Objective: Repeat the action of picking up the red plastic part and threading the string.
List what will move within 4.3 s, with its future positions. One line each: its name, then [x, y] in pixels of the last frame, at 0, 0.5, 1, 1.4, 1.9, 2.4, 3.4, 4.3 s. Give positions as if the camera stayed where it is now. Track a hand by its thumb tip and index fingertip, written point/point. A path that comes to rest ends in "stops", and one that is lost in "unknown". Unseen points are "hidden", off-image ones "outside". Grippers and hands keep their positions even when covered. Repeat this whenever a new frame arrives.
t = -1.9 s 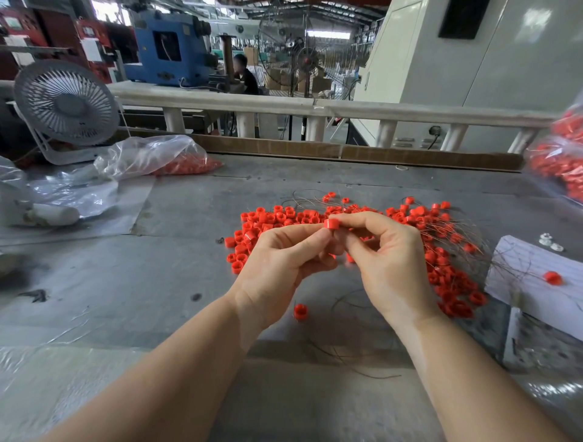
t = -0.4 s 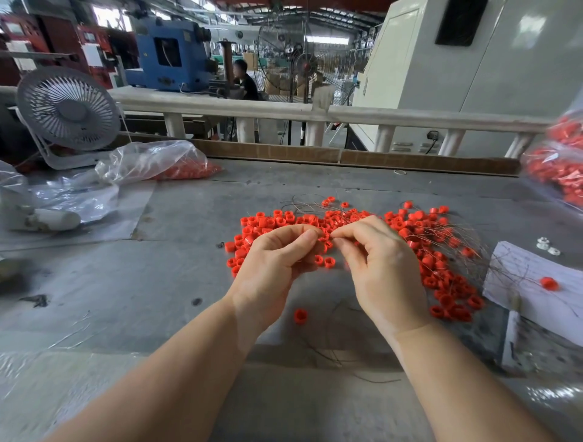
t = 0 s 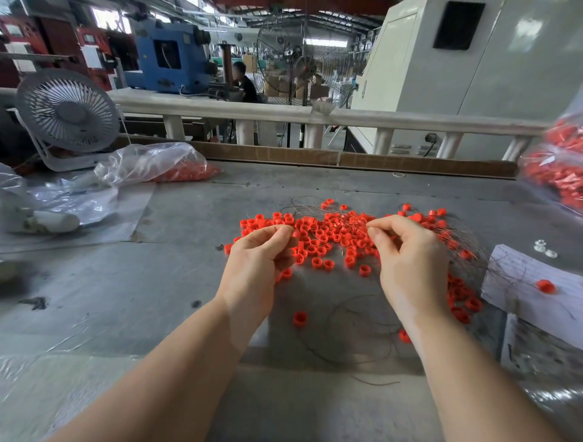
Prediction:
thin wire string: [351, 227] [406, 228] [427, 232] hidden hidden hidden hidden hidden
left hand: [289, 225]/[297, 229] [299, 235]/[306, 234] [305, 245]/[308, 234] [298, 249]/[300, 232] [294, 257]/[300, 244] [299, 259]/[306, 247] [312, 248]/[313, 234] [348, 297]/[353, 292]
right hand: [372, 225]/[365, 225] [413, 220]/[401, 228] [430, 233]/[429, 216] [354, 256]/[343, 248] [335, 267]/[314, 244] [326, 271]/[306, 259] [339, 263]/[330, 247] [357, 242]/[349, 239]

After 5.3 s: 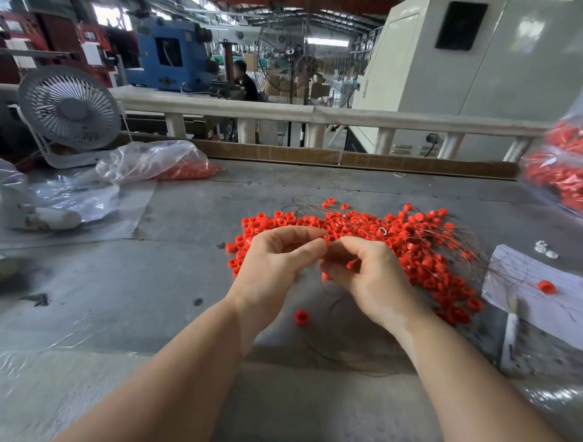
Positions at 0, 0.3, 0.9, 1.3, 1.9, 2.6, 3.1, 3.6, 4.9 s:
thin wire string: [328, 248] [332, 240] [332, 238] [330, 246] [317, 248] [327, 241] [336, 239] [356, 235] [366, 241]
left hand: [327, 243]/[328, 236] [324, 241]/[324, 234] [324, 249]/[326, 232] [327, 245]/[335, 239] [308, 233]/[315, 245] [281, 220]/[286, 227] [271, 216]/[276, 221] [287, 222]/[292, 224] [308, 235]/[309, 247]
right hand: [316, 261]/[318, 264] [337, 242]/[336, 243] [335, 240]/[329, 237] [328, 255]/[328, 248] [321, 254]/[312, 247] [345, 247]/[338, 246] [359, 243]/[352, 242] [389, 238]/[379, 232] [376, 245]/[367, 238]

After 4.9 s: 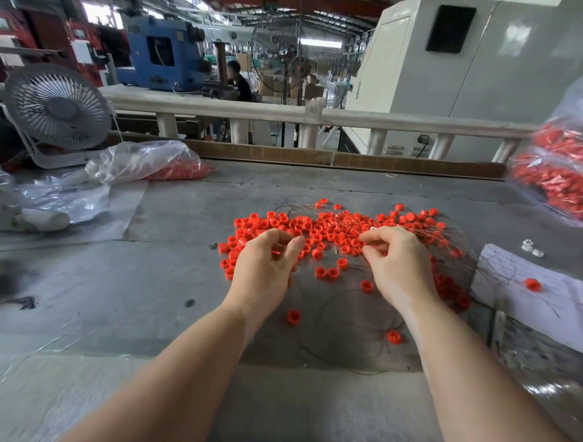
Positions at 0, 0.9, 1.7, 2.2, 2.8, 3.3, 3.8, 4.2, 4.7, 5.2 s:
thin wire string: [358, 241] [336, 257] [335, 264] [355, 235] [328, 233] [320, 242] [338, 228] [325, 232] [322, 237] [323, 240]
left hand: [300, 235]/[301, 246] [333, 282]/[322, 279] [313, 257]/[311, 260] [304, 246]/[306, 248] [308, 239]/[303, 224] [314, 241]/[316, 238] [315, 247]/[323, 238] [309, 243]/[314, 216] [317, 251]/[314, 218] [318, 250]/[312, 218]
right hand: [368, 244]/[359, 237] [346, 255]/[339, 256] [343, 260]/[352, 268] [381, 233]/[371, 221] [347, 230]/[339, 218] [322, 243]/[316, 230] [338, 232]/[330, 229] [335, 234]/[326, 228] [326, 241]/[317, 235] [329, 242]/[322, 243]

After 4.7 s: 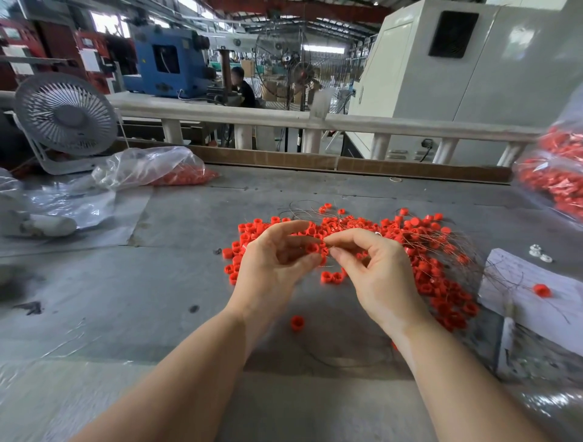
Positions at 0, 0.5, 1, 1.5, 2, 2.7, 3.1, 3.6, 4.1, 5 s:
right hand: [329, 248]/[319, 242] [332, 249]/[324, 250] [333, 248]/[325, 249] [335, 247]/[328, 247] [336, 245]/[329, 246] [337, 244]/[329, 246] [336, 247]/[328, 247] [330, 249]/[310, 240] [333, 247]/[323, 245] [334, 251]/[327, 256]

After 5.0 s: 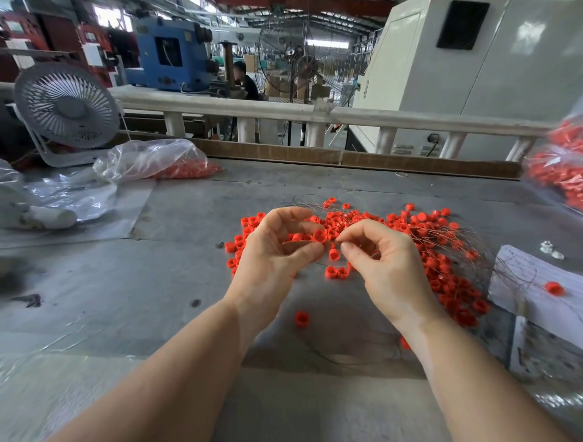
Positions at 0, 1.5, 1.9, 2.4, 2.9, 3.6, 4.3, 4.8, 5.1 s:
red plastic cap: [321, 235] [321, 234] [325, 238] [324, 237] [325, 237] [327, 244] [327, 241] [327, 239] [332, 239]
left hand: [322, 247]/[316, 215] [320, 242]/[315, 217] [323, 247]/[321, 221] [322, 246]/[320, 221] [317, 235]/[321, 220] [321, 246]/[321, 239] [317, 242]/[320, 235] [317, 241]/[324, 232] [319, 244]/[333, 234]

